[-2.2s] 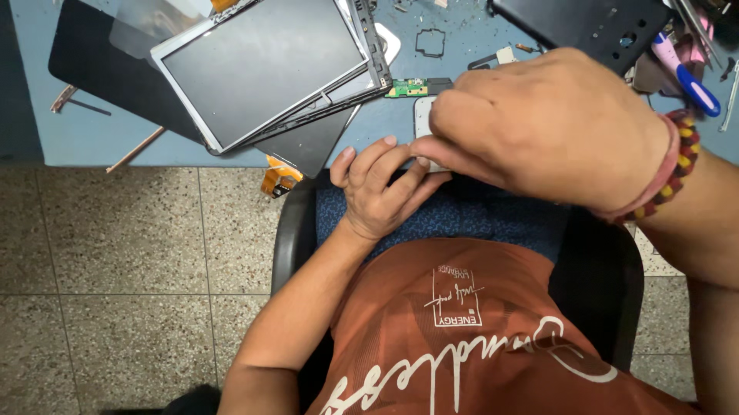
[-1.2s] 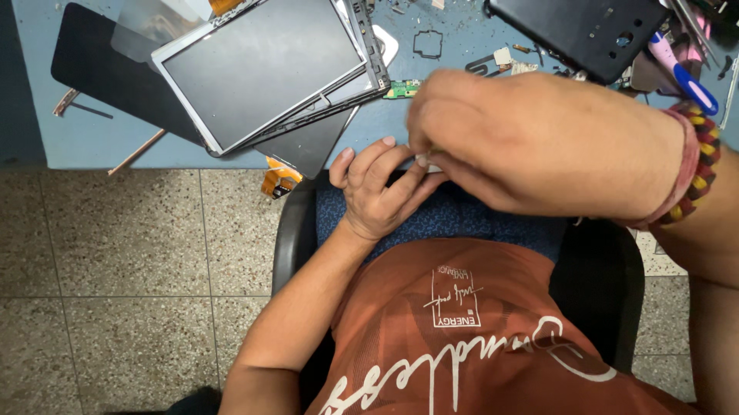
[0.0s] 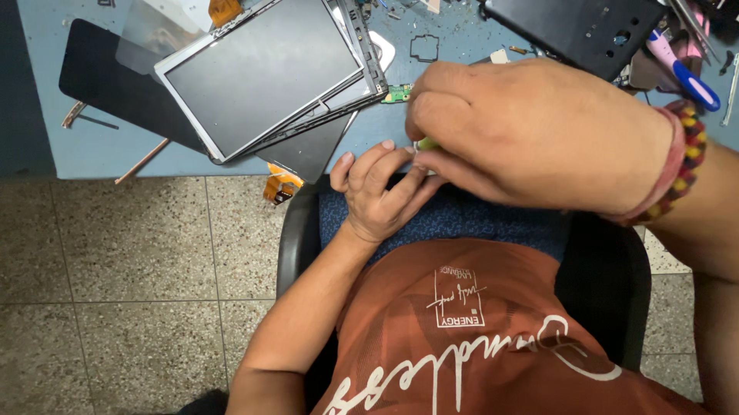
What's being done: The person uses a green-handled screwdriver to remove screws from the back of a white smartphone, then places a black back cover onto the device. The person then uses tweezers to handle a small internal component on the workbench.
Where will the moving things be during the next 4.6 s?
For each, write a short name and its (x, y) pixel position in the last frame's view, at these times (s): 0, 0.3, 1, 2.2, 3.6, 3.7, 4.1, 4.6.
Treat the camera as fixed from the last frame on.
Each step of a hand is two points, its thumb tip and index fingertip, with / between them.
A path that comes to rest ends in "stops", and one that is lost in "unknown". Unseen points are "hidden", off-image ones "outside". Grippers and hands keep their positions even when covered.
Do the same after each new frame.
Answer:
green-handled screwdriver: (428, 143) (428, 145) (508, 111) (681, 109) (563, 163) (562, 162) (560, 161) (557, 161)
left hand: (438, 175)/(421, 166) (444, 174)/(425, 164) (448, 173)/(428, 162) (446, 169)/(430, 161) (473, 187)/(460, 168) (472, 186)/(461, 167) (469, 181)/(463, 170) (470, 179)/(463, 172)
right hand: (433, 166)/(438, 132) (437, 160)/(454, 131) (501, 131)/(512, 79) (680, 106)/(708, 78) (560, 170)/(606, 131) (558, 168)/(602, 132) (558, 167)/(602, 130) (548, 171)/(585, 136)

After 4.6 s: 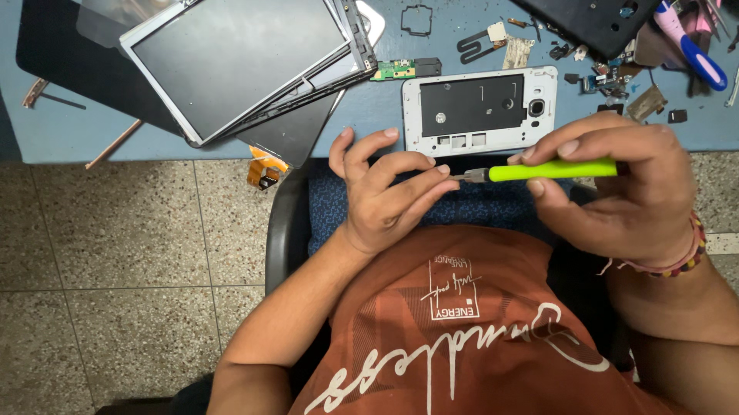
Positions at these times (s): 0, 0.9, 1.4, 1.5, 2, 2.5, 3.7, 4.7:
green-handled screwdriver: (543, 171) (652, 114) (651, 103) (652, 102) (641, 104) (610, 110) (626, 123) (616, 130)
left hand: (453, 186)/(444, 178) (475, 178)/(465, 142) (469, 169)/(466, 136) (467, 167)/(466, 136) (466, 165)/(468, 136) (464, 163)/(469, 136) (496, 212)/(511, 203) (485, 148)/(492, 118)
right hand: (534, 181)/(573, 144) (636, 127)/(690, 84) (637, 112)/(689, 68) (634, 112)/(689, 68) (624, 116)/(671, 70) (621, 132)/(629, 114) (600, 147)/(620, 114) (591, 151)/(621, 129)

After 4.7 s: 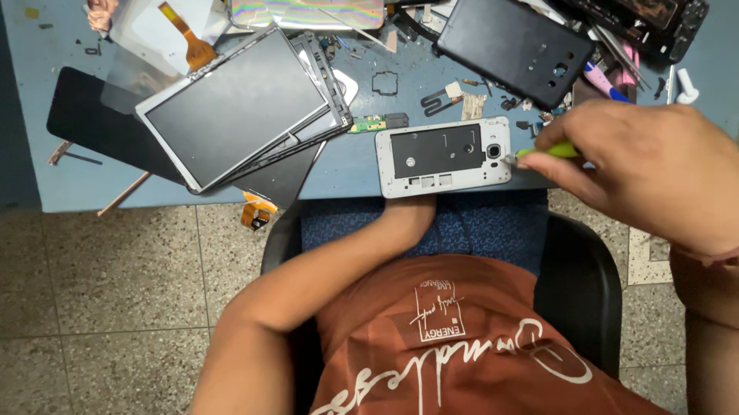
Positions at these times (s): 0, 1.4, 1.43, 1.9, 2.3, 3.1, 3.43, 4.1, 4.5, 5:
green-handled screwdriver: (552, 151) (518, 169) (518, 169) (528, 164) (532, 162) (524, 166) (518, 168) (522, 165) (522, 165) (525, 158)
left hand: (449, 176)/(453, 147) (422, 261)/(426, 242) (426, 256)/(433, 234) (440, 220)/(451, 188) (439, 215)/(453, 186) (437, 214)/(452, 188) (437, 212)/(451, 186) (434, 211)/(449, 185) (432, 212)/(449, 185) (418, 214)/(434, 187)
right hand: (532, 171)/(556, 149) (522, 189)/(536, 168) (522, 186)/(538, 166) (528, 183)/(549, 160) (531, 183)/(551, 158) (528, 188)/(548, 167) (520, 192)/(533, 168) (525, 188)/(538, 163) (523, 189)/(536, 162) (511, 177)/(544, 133)

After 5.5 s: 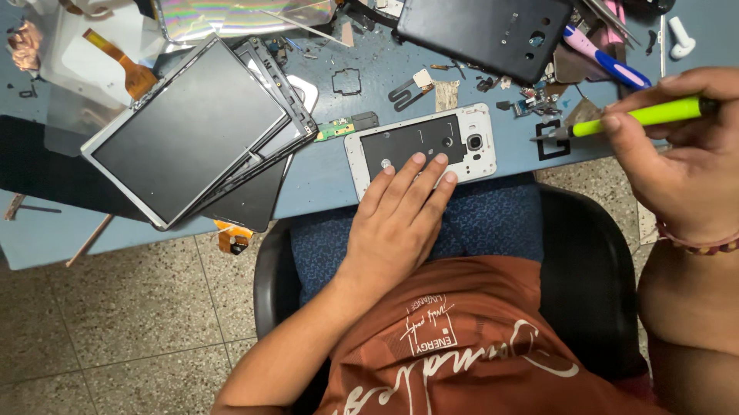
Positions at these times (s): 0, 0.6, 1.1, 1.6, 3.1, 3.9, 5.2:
green-handled screwdriver: (629, 119) (609, 135) (562, 130) (548, 131) (574, 146) (584, 128) (596, 62)
left hand: (433, 207)/(450, 172) (455, 211)/(460, 173) (449, 169)/(441, 143) (439, 168)/(437, 155) (449, 187)/(448, 171) (451, 181)/(448, 167) (456, 180)/(453, 166)
right hand: (619, 129)/(669, 97) (615, 132)/(668, 111) (564, 125)/(622, 94) (550, 129)/(603, 92) (566, 158)/(602, 114) (572, 139)/(615, 93) (600, 78)/(634, 37)

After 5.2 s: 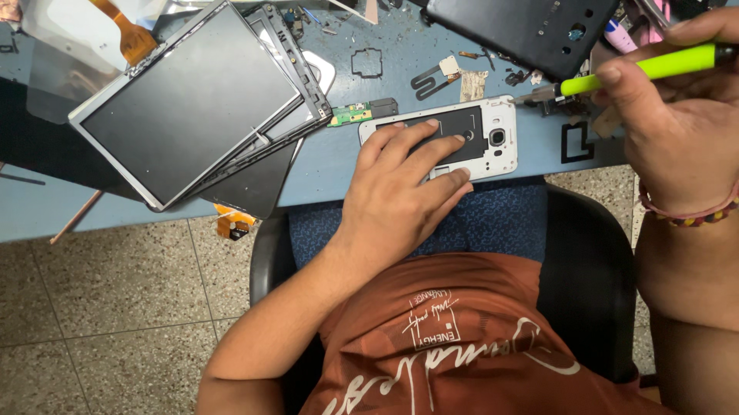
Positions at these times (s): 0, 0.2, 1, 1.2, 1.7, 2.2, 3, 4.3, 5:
green-handled screwdriver: (624, 73) (626, 71) (576, 95) (553, 103) (572, 95) (570, 91) (576, 86) (602, 115) (576, 132)
right hand: (626, 90)/(668, 49) (626, 88)/(666, 50) (562, 115)/(595, 84) (560, 132)/(568, 117) (564, 116)/(573, 85) (552, 115)/(560, 79) (572, 105)/(583, 68) (599, 133)/(629, 89) (567, 151)/(596, 115)

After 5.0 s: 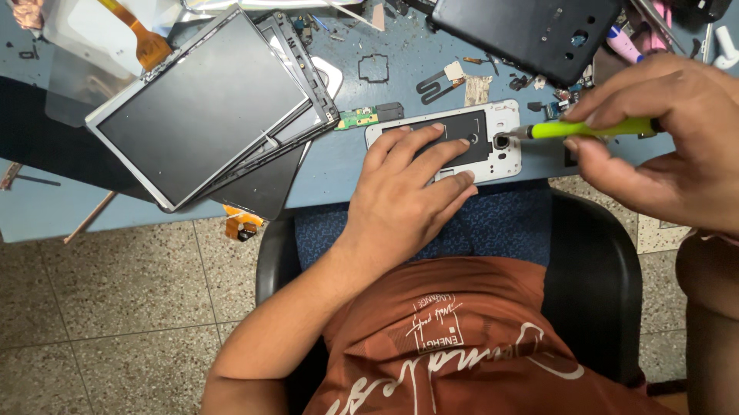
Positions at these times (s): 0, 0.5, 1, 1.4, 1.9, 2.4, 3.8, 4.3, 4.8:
green-handled screwdriver: (581, 128) (576, 129) (575, 129) (573, 132) (568, 133) (549, 130) (656, 114) (709, 160) (703, 154)
right hand: (571, 147)/(601, 110) (569, 150)/(596, 112) (567, 148)/(595, 114) (567, 150)/(591, 118) (563, 148)/(586, 118) (551, 161)/(558, 131) (640, 117)/(664, 79) (720, 134)/(722, 104) (651, 142)/(666, 131)

